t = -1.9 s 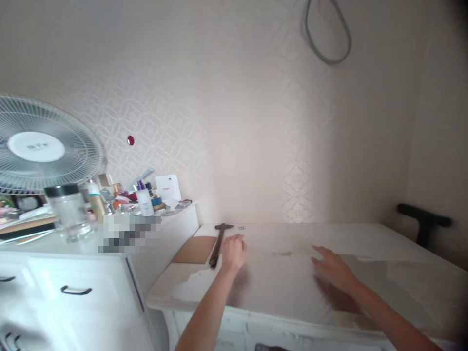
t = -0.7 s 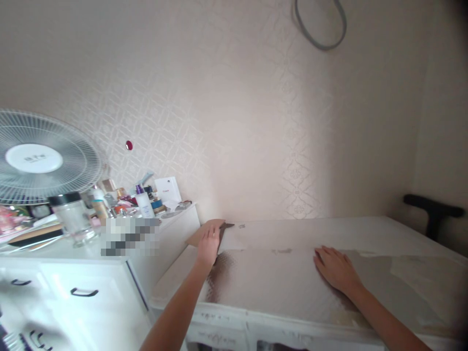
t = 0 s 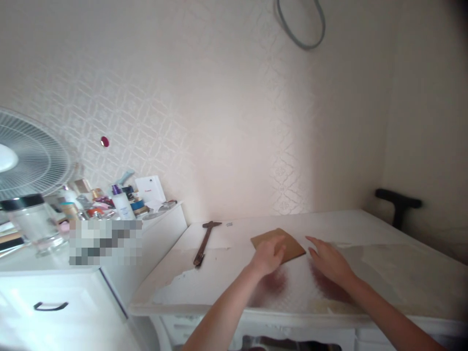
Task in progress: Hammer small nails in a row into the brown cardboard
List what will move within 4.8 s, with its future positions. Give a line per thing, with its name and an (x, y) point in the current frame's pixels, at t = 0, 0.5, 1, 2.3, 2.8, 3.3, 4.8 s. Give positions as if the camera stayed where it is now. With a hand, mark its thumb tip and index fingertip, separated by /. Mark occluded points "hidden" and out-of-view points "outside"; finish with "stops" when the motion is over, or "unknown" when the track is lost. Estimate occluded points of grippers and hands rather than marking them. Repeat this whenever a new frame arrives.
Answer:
brown cardboard sheet: (278, 246) (284, 244) (287, 242) stops
hammer with dark wooden handle: (204, 243) (204, 243) (204, 243) (204, 243) (204, 243) (204, 243) (280, 244)
small metal nail: hidden hidden hidden hidden (273, 231) (284, 238) (284, 238)
left hand: (282, 248)/(284, 238) (267, 239)/(262, 239) (259, 237)/(260, 236) (226, 226)/(226, 228) (271, 234)/(274, 235) (265, 234)/(267, 231) (290, 245)/(285, 245)
right hand: (311, 250)/(304, 240) (294, 250)/(294, 248) (290, 229)/(290, 231) (283, 230)/(280, 232) (284, 230)/(281, 233) (286, 229)/(283, 231) (281, 228)/(278, 238)

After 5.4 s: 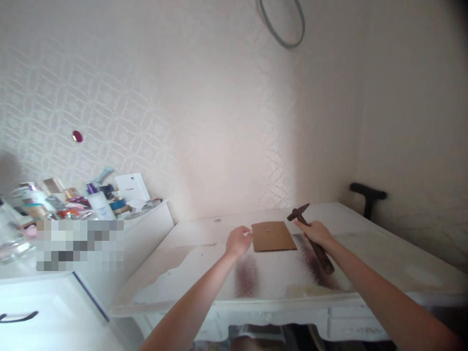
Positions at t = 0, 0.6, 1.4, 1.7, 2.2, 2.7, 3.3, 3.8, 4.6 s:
small metal nail: (268, 232) (268, 232) (268, 232) (266, 233) (262, 227) (260, 229) (258, 234) stops
left hand: (248, 235)/(250, 232) (254, 234)/(257, 232) (262, 243)/(255, 231) (254, 229)/(252, 223) (258, 231)/(262, 227) (260, 231)/(263, 231) (256, 235)/(259, 233) stops
right hand: (296, 222)/(303, 235) (302, 226)/(304, 234) (277, 223)/(278, 222) (271, 233)/(267, 235) (266, 230)/(263, 229) (263, 229)/(261, 225) (271, 224)/(268, 221) (273, 223)/(269, 222) (279, 222)/(275, 221)

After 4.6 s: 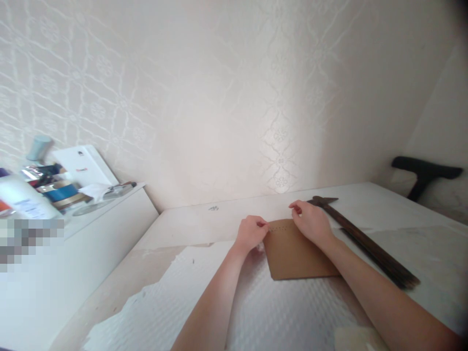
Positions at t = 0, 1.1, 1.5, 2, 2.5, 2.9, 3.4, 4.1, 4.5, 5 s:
hammer with dark wooden handle: (356, 235) (341, 211) (323, 215) stops
left hand: (267, 227)/(270, 230) (264, 227)/(268, 222) (265, 230)/(266, 221) (265, 229)/(267, 222) (265, 228)/(268, 223) (265, 228)/(269, 225) stops
right hand: (296, 211)/(290, 209) (319, 201)/(316, 186) (302, 215)/(288, 206) (303, 219)/(285, 214) stops

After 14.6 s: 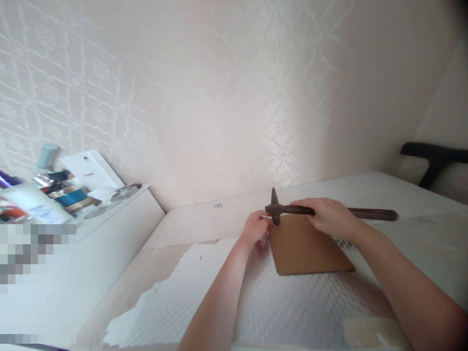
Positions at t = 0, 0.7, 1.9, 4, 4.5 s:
hammer with dark wooden handle: (330, 212) (333, 207) (332, 207) hidden (357, 222)
left hand: (269, 224)/(274, 222) (271, 222)/(274, 217) (272, 224)/(272, 218) (256, 217)/(261, 214) (254, 216)/(259, 212)
right hand: (310, 215)/(289, 209) (308, 205)/(292, 199) (309, 208)/(291, 201) unknown

